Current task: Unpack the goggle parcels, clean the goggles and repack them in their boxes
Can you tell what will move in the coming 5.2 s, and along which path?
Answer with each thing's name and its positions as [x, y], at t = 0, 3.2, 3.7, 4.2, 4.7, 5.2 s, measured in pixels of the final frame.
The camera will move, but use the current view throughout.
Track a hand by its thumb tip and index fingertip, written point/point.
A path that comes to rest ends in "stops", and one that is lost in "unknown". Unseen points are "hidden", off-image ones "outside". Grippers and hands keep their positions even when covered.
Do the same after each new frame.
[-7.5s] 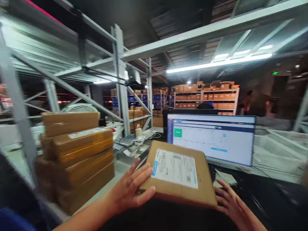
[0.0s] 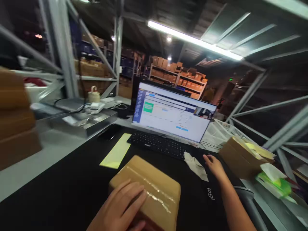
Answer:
brown cardboard parcel with shipping label: [147, 192] [147, 183] [142, 188] [148, 202] [141, 210] [142, 197]
slim black utility knife: hidden [161, 163] [163, 162] [173, 161] [199, 205] [201, 186]
white soft pouch with printed lettering: hidden hidden [141, 194] [154, 203] [144, 196] [147, 187]
right hand: [204, 154]/[204, 156] [155, 186]/[157, 161] [154, 187]/[159, 160] [164, 165]/[169, 154] [211, 215]/[198, 198] [214, 195]/[204, 184]

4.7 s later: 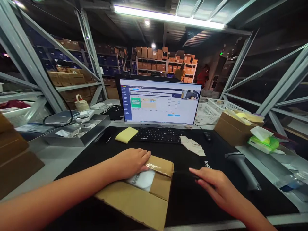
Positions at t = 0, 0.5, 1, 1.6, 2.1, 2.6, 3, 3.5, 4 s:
brown cardboard parcel with shipping label: [142, 189] [140, 179] [141, 170] [147, 168] [142, 169] [140, 168] [139, 167] [138, 170] [141, 175]
slim black utility knife: [190, 175] [194, 160] [194, 164] [156, 191] [203, 156] [196, 149] [189, 142] stops
white soft pouch with printed lettering: [143, 179] [144, 171] [141, 157] [146, 156] [142, 158] [141, 155] [141, 158] [141, 164] [142, 164]
left hand: [148, 166]/[150, 155] [147, 154]/[146, 153] [130, 157]/[126, 141] [136, 153]/[131, 139] [115, 162]/[108, 147] [123, 155]/[132, 146] [125, 152]/[135, 152] [129, 151]/[134, 136] [122, 138]/[134, 141]
right hand: [199, 180]/[188, 170] [205, 165]/[196, 158] [205, 176]/[196, 164] [178, 191]/[164, 180] [206, 161]/[203, 159] unknown

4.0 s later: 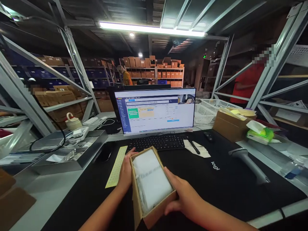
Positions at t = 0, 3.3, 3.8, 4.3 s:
brown cardboard parcel with shipping label: [152, 191] hidden [42, 229] outside
white soft pouch with printed lettering: [151, 178] [140, 219] stops
right hand: [163, 224]/[162, 166] [172, 196]/[169, 168] unknown

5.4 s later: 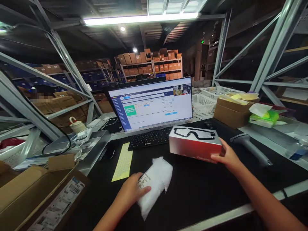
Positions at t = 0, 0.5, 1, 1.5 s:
white soft pouch with printed lettering: [155, 183] [145, 156] [152, 161] [138, 157]
product box with goggle picture: [194, 142] [199, 158] stops
left hand: [148, 188]/[144, 178] [141, 163]/[139, 160] [145, 175]/[142, 172] [127, 170]/[125, 171]
right hand: [209, 155]/[211, 137] [215, 159]/[219, 139] [165, 124]/[165, 128] [160, 136]/[162, 140]

